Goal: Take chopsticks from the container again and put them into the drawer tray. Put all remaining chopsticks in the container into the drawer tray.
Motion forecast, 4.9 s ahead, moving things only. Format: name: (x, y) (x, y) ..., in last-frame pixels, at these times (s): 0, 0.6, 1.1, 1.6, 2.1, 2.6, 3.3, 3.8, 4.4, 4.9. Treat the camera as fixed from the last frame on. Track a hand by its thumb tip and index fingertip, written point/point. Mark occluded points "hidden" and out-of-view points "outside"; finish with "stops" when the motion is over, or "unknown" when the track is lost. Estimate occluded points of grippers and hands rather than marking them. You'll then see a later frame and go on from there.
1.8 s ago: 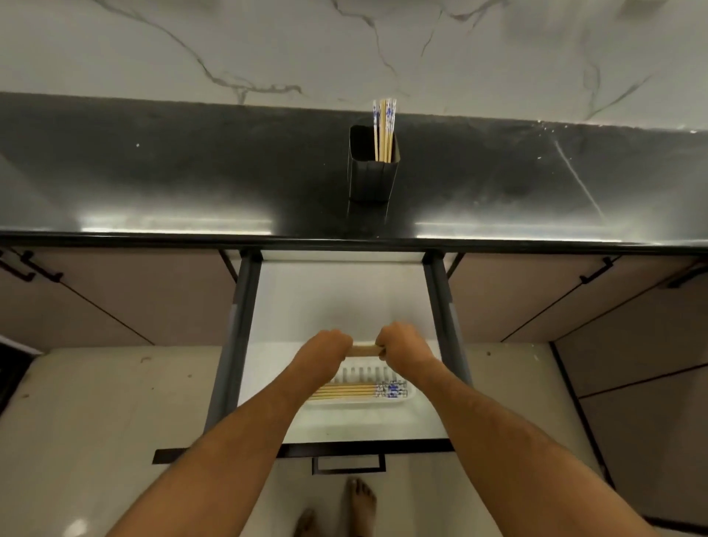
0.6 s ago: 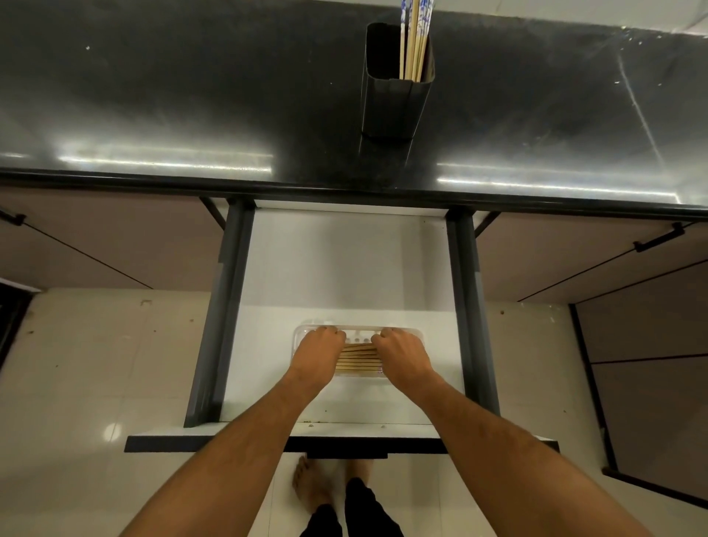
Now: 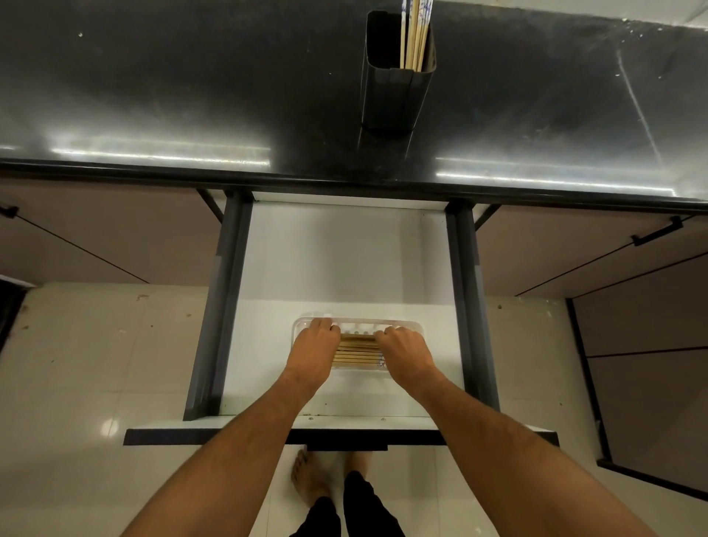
bunch of wooden chopsticks with blue-patterned ends: (415, 39) (415, 39) (415, 39) (415, 39) (415, 39) (415, 39) (415, 39) (415, 39) (409, 18) (408, 26)
left hand: (325, 352)/(335, 328) (326, 349)/(332, 330) (334, 347)/(334, 327) (316, 326)/(317, 315) (291, 325)/(299, 335) (298, 308)/(294, 311) (393, 60)/(380, 38) outside outside outside
right hand: (384, 351)/(381, 337) (383, 351)/(380, 336) (385, 350)/(382, 336) (410, 319)/(407, 323) (431, 316)/(415, 339) (417, 305)/(414, 324) (428, 84)/(454, 54) (414, 6)/outside outside outside

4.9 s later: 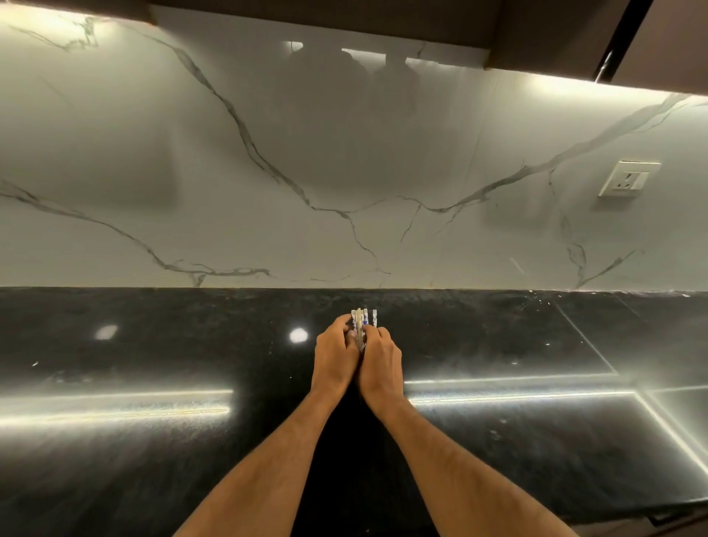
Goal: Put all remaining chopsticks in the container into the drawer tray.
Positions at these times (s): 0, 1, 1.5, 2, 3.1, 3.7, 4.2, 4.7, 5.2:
bunch of wooden chopsticks with blue-patterned ends: (361, 330) (362, 341) (362, 356) (374, 327) (375, 386) (370, 399) (370, 396) (371, 398) (379, 393)
left hand: (352, 331)/(356, 318) (346, 338)/(351, 330) (347, 333)/(346, 324) (381, 327)/(393, 338) (396, 410)/(406, 410) (387, 432)/(400, 428) (384, 428)/(397, 419) (385, 432)/(393, 429) (386, 432)/(398, 430)
right hand: (357, 335)/(358, 336) (358, 343)/(357, 346) (351, 333)/(353, 332) (381, 285)/(376, 280) (399, 346)/(393, 340) (391, 356)/(380, 358) (397, 352)/(395, 330) (389, 350)/(393, 367) (426, 318)/(428, 329)

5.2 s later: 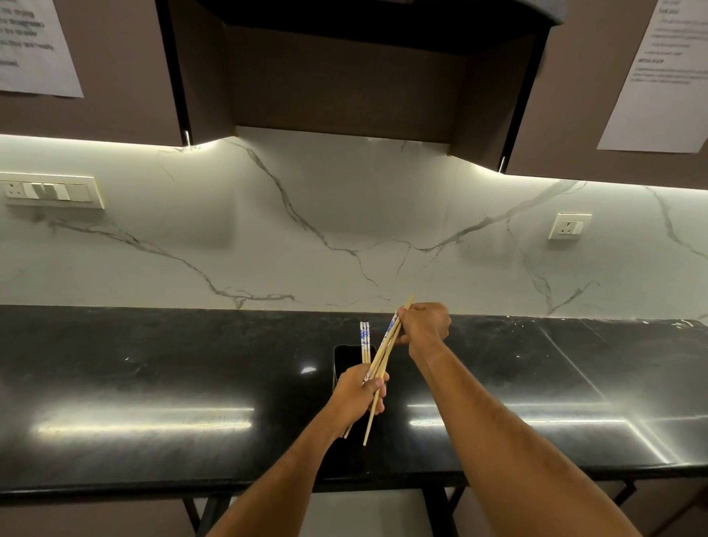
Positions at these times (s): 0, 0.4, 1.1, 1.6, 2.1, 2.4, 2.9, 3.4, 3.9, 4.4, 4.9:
bunch of wooden chopsticks with blue-patterned ends: (376, 372) (352, 376) (341, 322) (357, 330) (368, 339) (378, 372) (384, 385) (386, 391) (388, 399) (361, 457) outside
left hand: (377, 378)/(385, 379) (354, 377)/(366, 375) (339, 319)/(350, 311) (363, 328)/(370, 321) (371, 340)/(381, 335) (379, 376)/(389, 372) (384, 390)/(394, 388) (389, 395)/(395, 393) (389, 402)/(398, 399) (364, 466)/(371, 468) outside
right hand: (402, 311)/(402, 315) (421, 253)/(422, 245) (372, 346)/(370, 348) (407, 353)/(365, 354) (404, 342)/(388, 354) (387, 318)/(398, 277) (396, 337)/(399, 311) (401, 345)/(404, 319) (403, 349)/(404, 326) (386, 403)/(392, 377) (405, 484)/(410, 454)

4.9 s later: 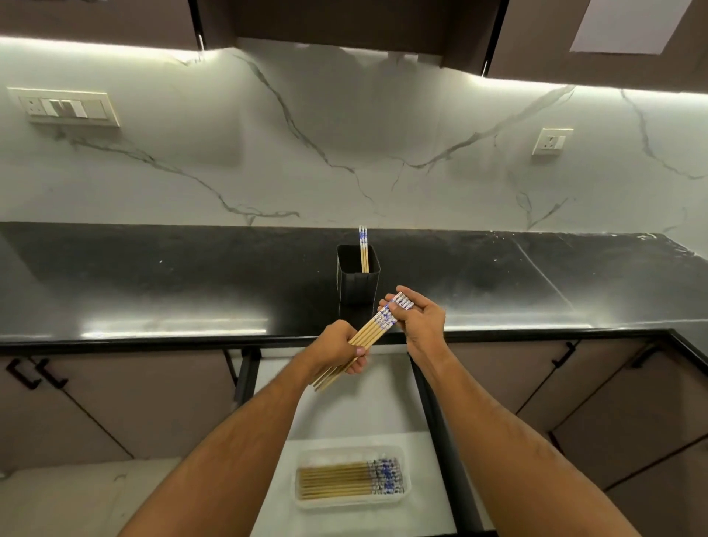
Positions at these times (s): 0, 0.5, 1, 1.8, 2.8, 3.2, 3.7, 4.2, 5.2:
bunch of wooden chopsticks with blue-patterned ends: (363, 340) (361, 401) (357, 449) (350, 465) (350, 465) (353, 462) hidden hidden hidden
left hand: (363, 347)/(364, 350) (346, 407)/(349, 405) (331, 449)/(336, 455) (329, 477)/(332, 481) (326, 476)/(332, 463) (335, 459)/(334, 448) (346, 372)/(332, 346) (361, 277)/(347, 247) (362, 230)/(350, 219)
right hand: (392, 309)/(396, 292) (373, 405)/(367, 394) (378, 446)/(373, 451) (376, 476)/(370, 470) (373, 475)/(370, 463) (370, 462)/(370, 450) (363, 382)/(377, 349) (374, 286)/(393, 254) (361, 231)/(372, 216)

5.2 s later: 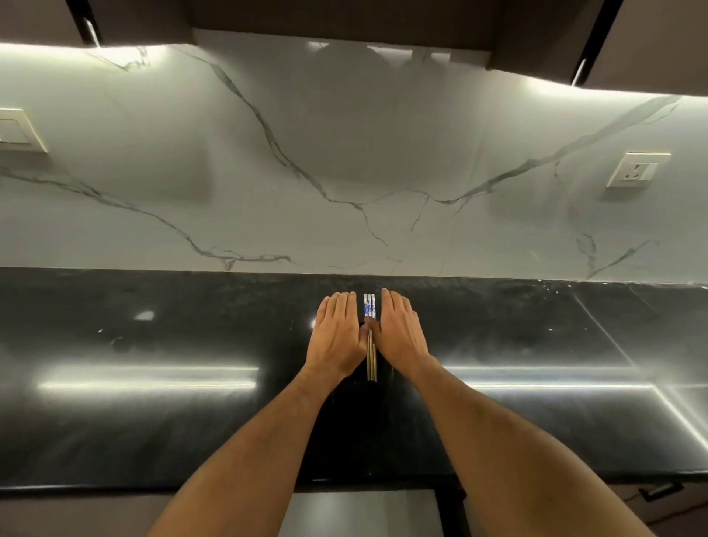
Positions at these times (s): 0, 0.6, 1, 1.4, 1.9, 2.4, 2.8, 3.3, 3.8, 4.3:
small bunch of wooden chopsticks with blue-patterned ends: (371, 343) (368, 332) (375, 315) (382, 308) (373, 342) (372, 412) (407, 497) outside outside outside
left hand: (368, 320)/(351, 296) (366, 327)/(364, 319) (364, 310)/(360, 290) (389, 294)/(398, 300) (383, 327)/(393, 334) (377, 411)/(389, 413) (396, 533)/(394, 522) outside outside outside
right hand: (367, 314)/(385, 289) (361, 312)/(373, 297) (375, 285)/(385, 253) (392, 262)/(401, 230) (388, 294)/(400, 253) (403, 355)/(424, 310) (455, 470)/(477, 426) outside outside outside

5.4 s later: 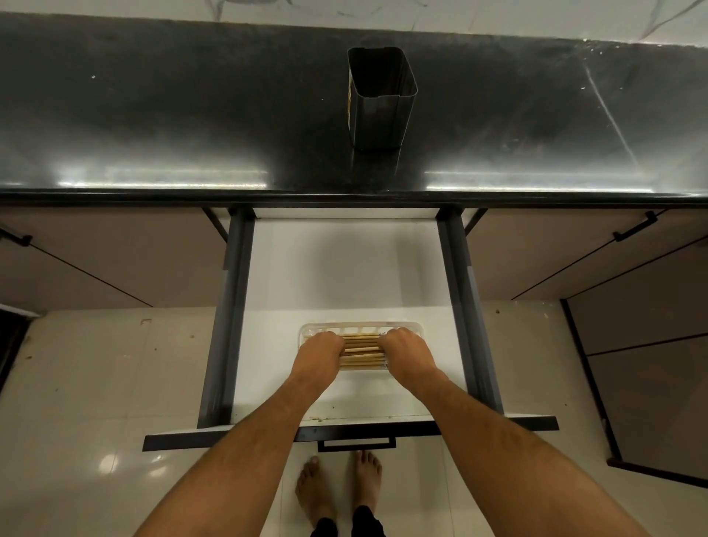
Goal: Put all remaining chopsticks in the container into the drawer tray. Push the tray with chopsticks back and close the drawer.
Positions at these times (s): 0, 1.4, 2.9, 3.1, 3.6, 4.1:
clear plastic tray: (361, 347) (360, 348) (360, 326) stops
white-lined kitchen drawer with black handle: (347, 321) (347, 321) (347, 321) (347, 321) (350, 310) (347, 251)
left hand: (337, 349)/(342, 348) (302, 338)/(300, 337) (346, 521)/(336, 478) (349, 501)/(351, 471) (361, 445)/(365, 423) (339, 327)/(348, 305)
right hand: (379, 351)/(379, 342) (413, 331)/(417, 342) (372, 516)/(386, 471) (368, 490)/(369, 465) (374, 436)/(365, 422) (363, 321)/(356, 313)

